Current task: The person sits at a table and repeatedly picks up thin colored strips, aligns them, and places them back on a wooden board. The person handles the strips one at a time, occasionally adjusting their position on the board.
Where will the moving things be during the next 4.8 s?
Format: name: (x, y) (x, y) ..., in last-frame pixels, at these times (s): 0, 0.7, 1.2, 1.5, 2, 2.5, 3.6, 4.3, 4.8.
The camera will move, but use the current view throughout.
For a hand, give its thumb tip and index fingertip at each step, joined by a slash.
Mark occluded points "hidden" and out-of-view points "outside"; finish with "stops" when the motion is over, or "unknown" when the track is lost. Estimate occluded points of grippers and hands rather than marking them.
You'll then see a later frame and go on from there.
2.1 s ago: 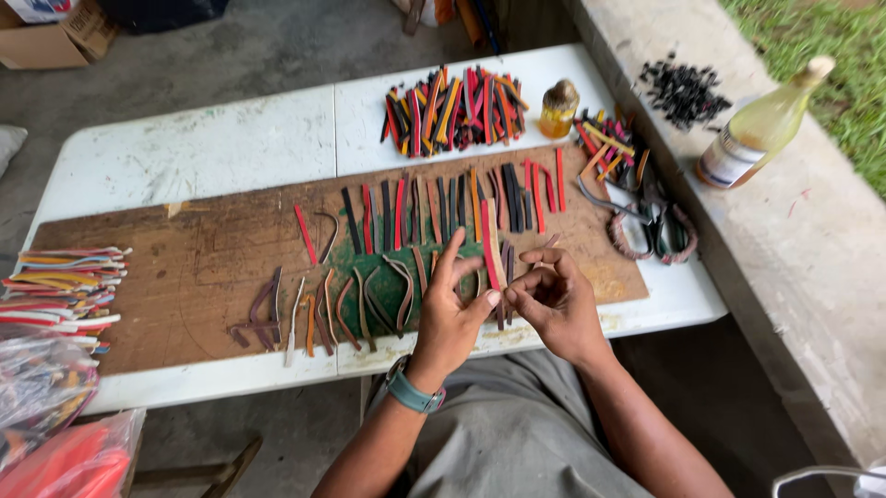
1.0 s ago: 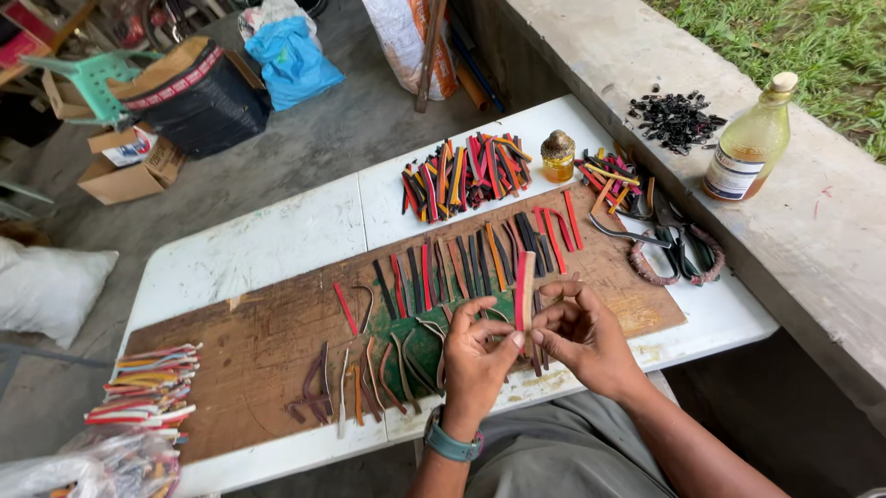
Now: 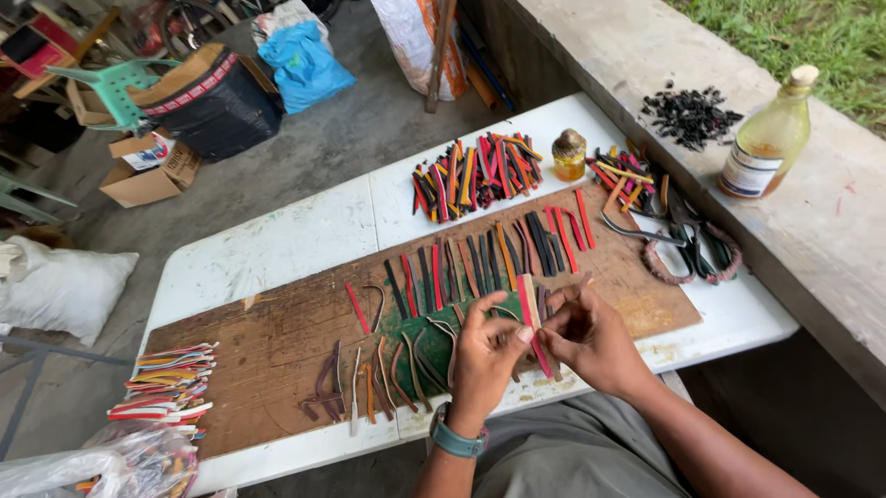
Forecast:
red and tan layered strip: (533, 322) (524, 361) (466, 327) (429, 172) (409, 208) stops
bright red straight strip: (584, 219) (584, 219) (584, 219) (584, 219) (584, 219) (584, 219) (503, 333) (529, 402) (507, 409)
left hand: (528, 331)/(507, 299) (521, 329)/(520, 329) (476, 300)/(484, 293) (429, 156)/(436, 152) (395, 286)/(387, 271) (354, 388)/(348, 371) (477, 360)/(490, 348) (480, 419)/(479, 398) (481, 420)/(488, 406)
right hand: (545, 337)/(552, 305) (540, 333)/(539, 321) (592, 289)/(598, 264) (632, 284)/(635, 272) (607, 294)/(614, 291) (582, 267)/(581, 250) (502, 398)/(500, 385) (526, 407)/(518, 398) (611, 312)/(617, 301)

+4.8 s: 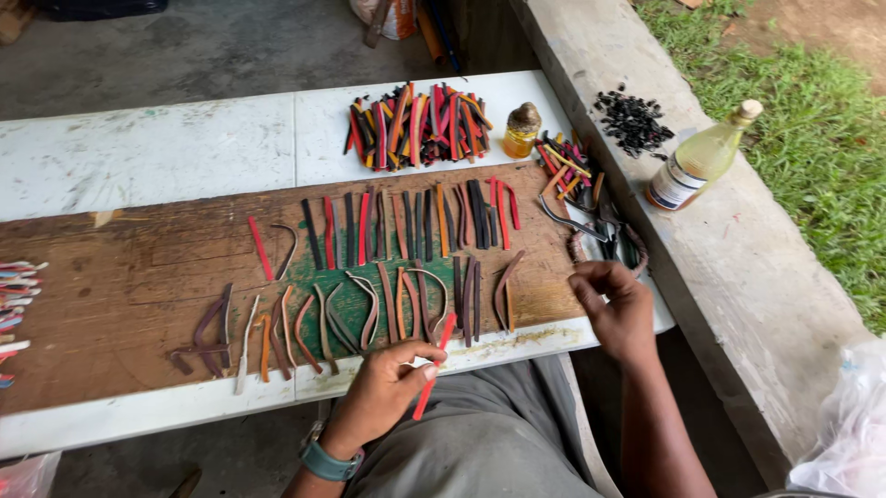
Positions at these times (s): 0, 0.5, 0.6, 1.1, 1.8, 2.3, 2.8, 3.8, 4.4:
bright red straight strip: (435, 365) (422, 351) (420, 349) (397, 333) (305, 319) (260, 308) (299, 317) (424, 339) (492, 346)
dark gray strip: (566, 221) (566, 221) (566, 221) (566, 221) (566, 221) (566, 221) (577, 218) (483, 354) (474, 347)
left hand: (435, 369)/(443, 357) (426, 360)/(429, 343) (424, 358)/(428, 341) (402, 345)/(403, 325) (308, 329)/(301, 303) (259, 310)/(257, 292) (282, 314)/(294, 300) (419, 333)/(431, 327) (472, 372)/(468, 363)
right hand: (571, 282)/(576, 273) (571, 227)/(578, 212) (572, 222)/(571, 215) (582, 216)/(581, 200) (509, 256)/(506, 242) (623, 235)/(625, 225) (596, 226)/(600, 222) (519, 347)/(511, 316) (500, 346)/(493, 323)

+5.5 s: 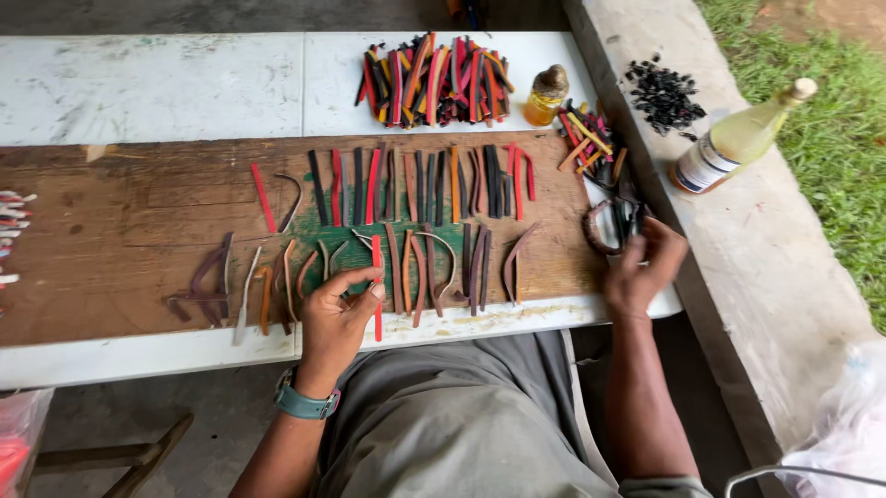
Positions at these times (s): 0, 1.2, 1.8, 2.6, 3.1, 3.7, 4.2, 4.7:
bright red straight strip: (377, 288) (241, 293) (177, 298) (299, 286) (299, 289) (313, 280) (404, 270) (416, 271)
flat brown strip: (395, 270) (395, 270) (395, 270) (395, 270) (387, 268) (375, 248) (426, 259) (431, 260)
left hand: (380, 289)/(380, 271) (245, 296)/(239, 273) (175, 301)/(168, 281) (291, 285)/(298, 268) (296, 287)/(298, 270) (319, 289)/(314, 265) (410, 299)/(407, 248) (418, 302)/(420, 250)
right hand: (640, 233)/(651, 220) (383, 253)/(376, 245) (414, 234)/(392, 186) (403, 243)/(390, 245) (414, 235)/(408, 235) (418, 223)/(405, 219) (433, 301)/(421, 258) (438, 309)/(427, 256)

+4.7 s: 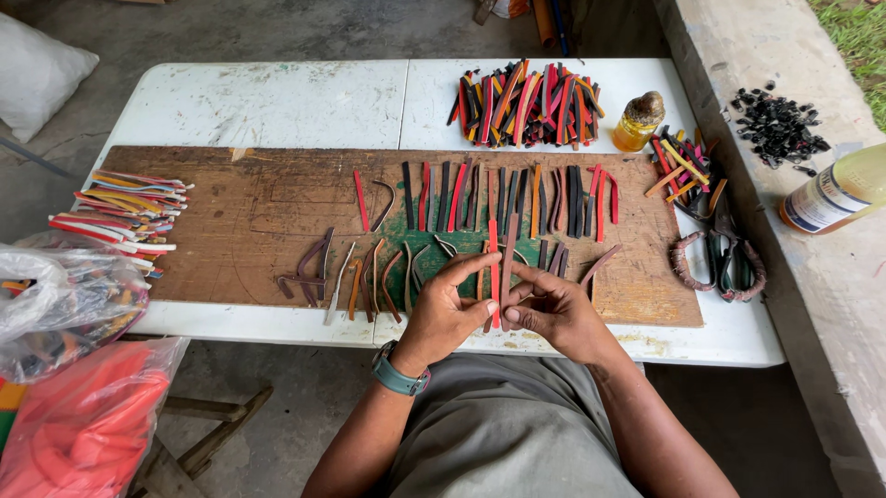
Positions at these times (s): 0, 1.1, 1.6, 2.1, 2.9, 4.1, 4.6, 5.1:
bright red straight strip: (494, 274) (497, 273) (497, 270) (493, 264) (490, 271) (482, 280) (493, 315) (515, 331)
flat brown strip: (508, 267) (513, 265) (515, 263) (520, 258) (510, 262) (526, 274) (542, 277) (549, 272)
left hand: (492, 304)/(500, 254) (495, 311)/(502, 249) (495, 312)/(500, 248) (498, 307)/(496, 246) (494, 294)/(491, 250) (488, 294)/(481, 255) (473, 316)/(466, 291) (505, 355)/(501, 348)
right hand: (511, 314)/(505, 262) (510, 320)/(506, 259) (512, 319)/(510, 257) (509, 314)/(515, 259) (517, 304)/(523, 263) (518, 318)/(521, 269) (528, 325)/(529, 271) (542, 316)/(540, 265)

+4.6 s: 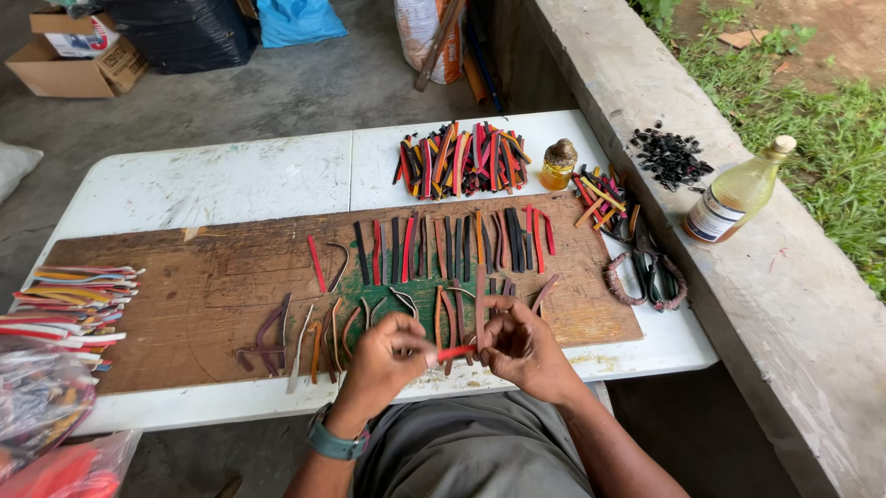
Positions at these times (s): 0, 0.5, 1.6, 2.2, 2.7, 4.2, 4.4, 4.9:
bright red straight strip: (451, 354) (474, 367) (463, 297) (472, 301) (465, 310) (466, 325) (463, 341) (466, 346)
flat brown strip: (480, 311) (487, 306) (492, 283) (488, 285) (481, 299) (474, 321) (469, 340) (472, 343)
left hand: (433, 357)/(425, 334) (467, 391)/(463, 385) (468, 339)/(468, 293) (472, 345)/(477, 304) (466, 332)/(470, 308) (465, 328)/(453, 299) stops
right hand: (484, 359)/(478, 307) (495, 348)/(488, 301) (489, 340)/(493, 291) (484, 346)/(487, 296) (484, 333)/(490, 287) (476, 334)/(484, 293) (472, 344)/(476, 299) (476, 335)/(483, 294)

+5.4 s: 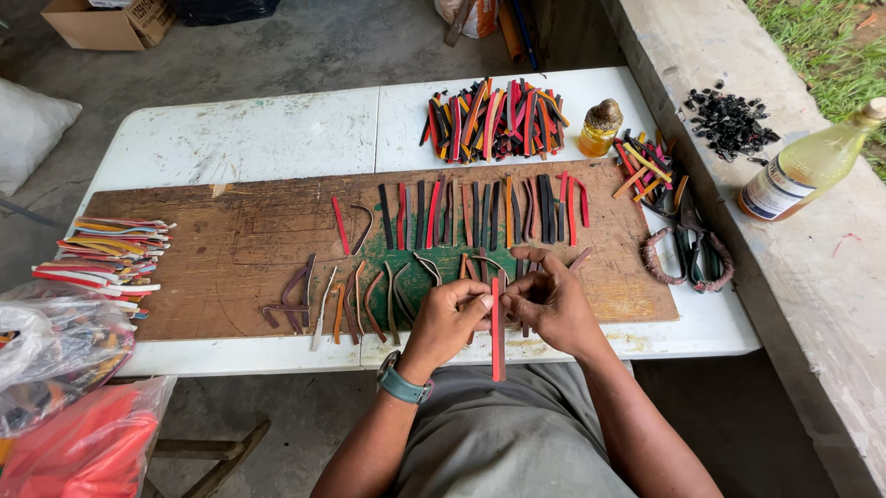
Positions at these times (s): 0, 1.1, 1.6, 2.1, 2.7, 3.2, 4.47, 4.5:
bright red straight strip: (496, 329) (510, 296) (476, 68) hidden hidden hidden hidden hidden
flat brown strip: (503, 326) (518, 295) (482, 67) hidden hidden hidden hidden hidden
curved crimson strip: (583, 201) (583, 201) (583, 201) (585, 194) (670, 135) (507, 271) (466, 301) (466, 301)
dark purplish-brown strip: (537, 290) (537, 290) (537, 290) (537, 290) (537, 290) hidden (511, 285) (505, 290)
left hand: (490, 299)/(494, 294) (515, 320)/(515, 305) (473, 89)/(451, 91) (403, 236)/(399, 223) (414, 265)/(413, 253) (508, 278)/(506, 264) (476, 314)/(474, 274) (475, 314)/(473, 274)
right hand: (509, 303)/(516, 254) (535, 276)/(547, 254) (633, 243)/(636, 233) (582, 215)/(595, 211) (668, 159)/(668, 164) (514, 293)/(513, 293) (549, 268)/(543, 265) (551, 266)/(545, 262)

